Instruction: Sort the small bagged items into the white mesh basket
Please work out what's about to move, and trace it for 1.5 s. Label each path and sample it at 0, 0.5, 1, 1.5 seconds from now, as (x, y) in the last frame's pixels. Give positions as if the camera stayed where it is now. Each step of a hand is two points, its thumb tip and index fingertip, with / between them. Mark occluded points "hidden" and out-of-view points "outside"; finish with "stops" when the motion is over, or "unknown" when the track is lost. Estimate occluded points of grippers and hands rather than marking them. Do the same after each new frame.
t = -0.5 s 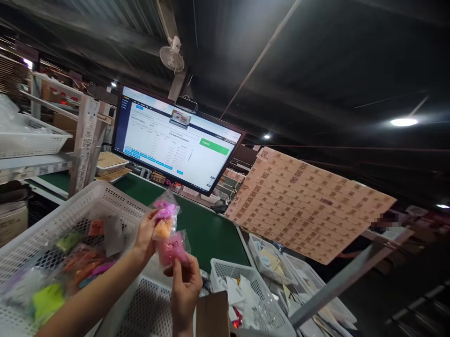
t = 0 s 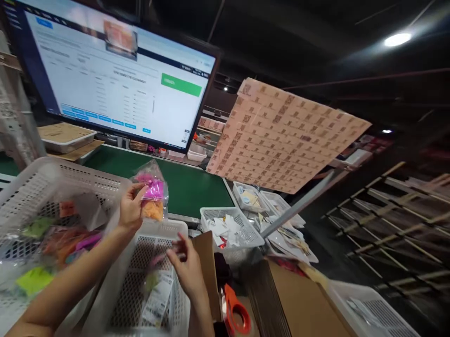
purple and orange bagged items: (153, 199) (159, 261) (137, 295) (137, 295)
bright pink bagged item: (147, 180) (160, 199) (163, 240) (162, 249)
left hand: (152, 189)/(148, 188) (163, 197)/(162, 199) (168, 233)/(163, 231) (85, 265)/(86, 240)
right hand: (170, 250)/(176, 235) (168, 251)/(171, 257) (183, 233)/(181, 240) (160, 289)/(167, 272)

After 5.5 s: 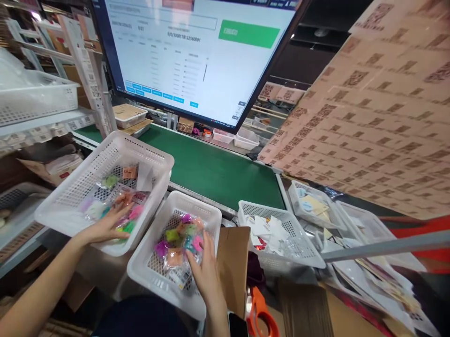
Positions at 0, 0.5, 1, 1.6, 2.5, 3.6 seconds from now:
bunch of green and pink bagged items: (129, 223) (148, 232) (170, 242) (173, 251) (167, 243) (189, 234)
right hand: (191, 248)/(203, 230) (184, 261)/(196, 235) (164, 260)/(184, 224) (184, 251)/(192, 241) (175, 243)/(173, 243) (187, 251)/(196, 233)

